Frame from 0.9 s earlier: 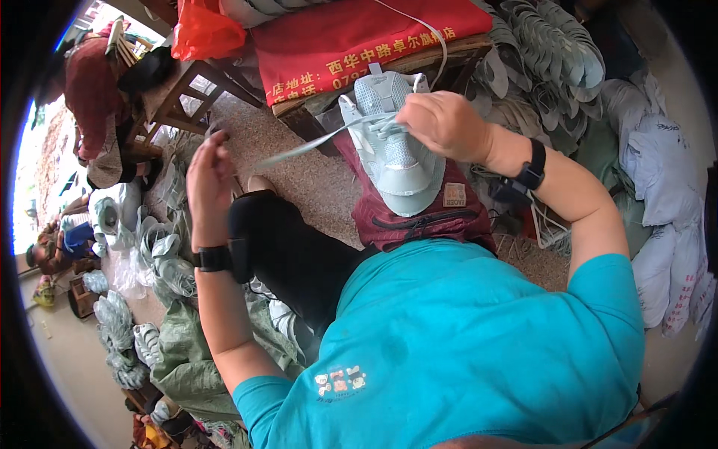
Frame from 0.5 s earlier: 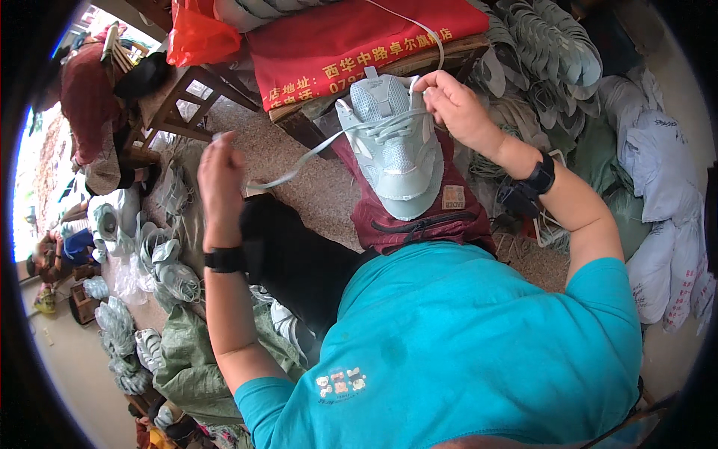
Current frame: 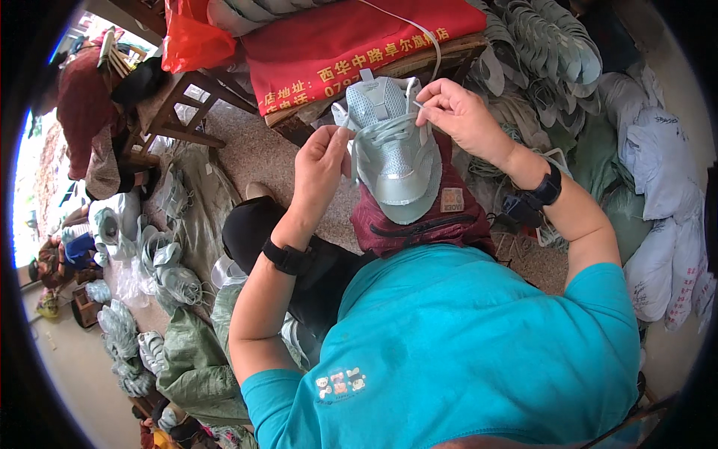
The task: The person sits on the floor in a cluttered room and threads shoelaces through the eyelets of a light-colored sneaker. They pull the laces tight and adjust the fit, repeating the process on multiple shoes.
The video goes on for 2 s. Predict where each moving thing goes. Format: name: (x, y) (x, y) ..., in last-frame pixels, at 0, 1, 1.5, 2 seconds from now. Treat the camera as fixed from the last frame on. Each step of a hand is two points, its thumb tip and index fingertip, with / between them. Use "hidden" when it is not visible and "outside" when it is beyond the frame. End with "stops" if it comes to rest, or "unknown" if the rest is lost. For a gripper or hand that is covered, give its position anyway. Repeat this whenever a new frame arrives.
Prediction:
left hand: (344, 132)/(354, 139) (355, 139)/(356, 154) (352, 134)/(354, 144) (356, 132)/(351, 125)
right hand: (425, 109)/(421, 104) (424, 108)/(413, 95) (412, 112)/(416, 106) (404, 111)/(410, 106)

